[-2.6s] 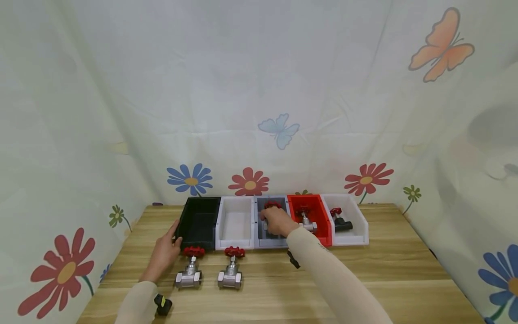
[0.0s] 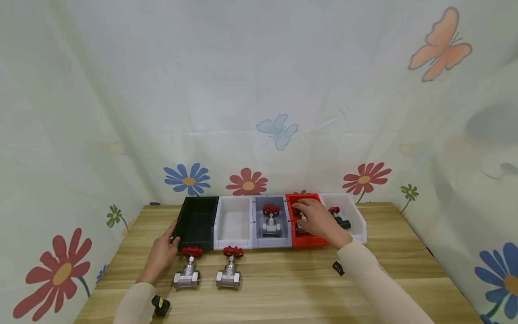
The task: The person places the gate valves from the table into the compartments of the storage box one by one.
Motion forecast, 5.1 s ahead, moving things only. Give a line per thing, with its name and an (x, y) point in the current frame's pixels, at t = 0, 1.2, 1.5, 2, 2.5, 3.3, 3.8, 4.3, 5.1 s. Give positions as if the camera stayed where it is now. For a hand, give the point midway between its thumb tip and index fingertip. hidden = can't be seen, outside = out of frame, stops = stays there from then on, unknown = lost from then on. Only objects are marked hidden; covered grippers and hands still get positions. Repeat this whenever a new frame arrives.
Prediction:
left hand: (175, 226) (174, 226) (175, 226) (175, 226) (175, 226) (197, 226) (225, 255) (228, 270) (232, 278)
right hand: (289, 211) (335, 207) (346, 207) (350, 213) stops

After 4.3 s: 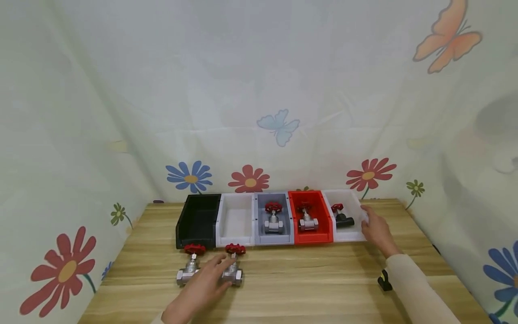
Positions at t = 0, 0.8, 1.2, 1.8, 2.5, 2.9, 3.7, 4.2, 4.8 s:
silver gate valve with red handwheel: (233, 265) (233, 265) (233, 265) (233, 265) (233, 265) (233, 266) (233, 263) (234, 258) (233, 248)
left hand: (230, 268) (234, 275) (234, 275) (235, 274) (236, 274) (236, 276) (236, 274) (236, 270) (236, 259)

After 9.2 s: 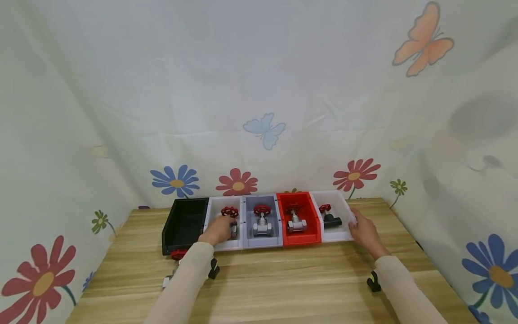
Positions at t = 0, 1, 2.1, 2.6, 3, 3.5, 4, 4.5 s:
left hand: (230, 226) (233, 220) (224, 233) (214, 244) (203, 254) (193, 262) (186, 271) (185, 276)

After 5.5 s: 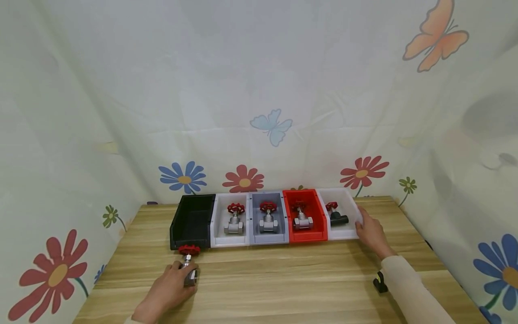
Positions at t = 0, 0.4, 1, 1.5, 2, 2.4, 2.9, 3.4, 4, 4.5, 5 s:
silver gate valve with red handwheel: (187, 265) (187, 265) (187, 265) (185, 267) (185, 260) (185, 251) (188, 238) (187, 228) (189, 220) (192, 215) (193, 213)
left hand: (194, 275) (195, 275) (194, 276) (193, 279) (192, 272) (192, 264) (194, 252) (194, 242) (195, 231) (198, 225) (199, 224)

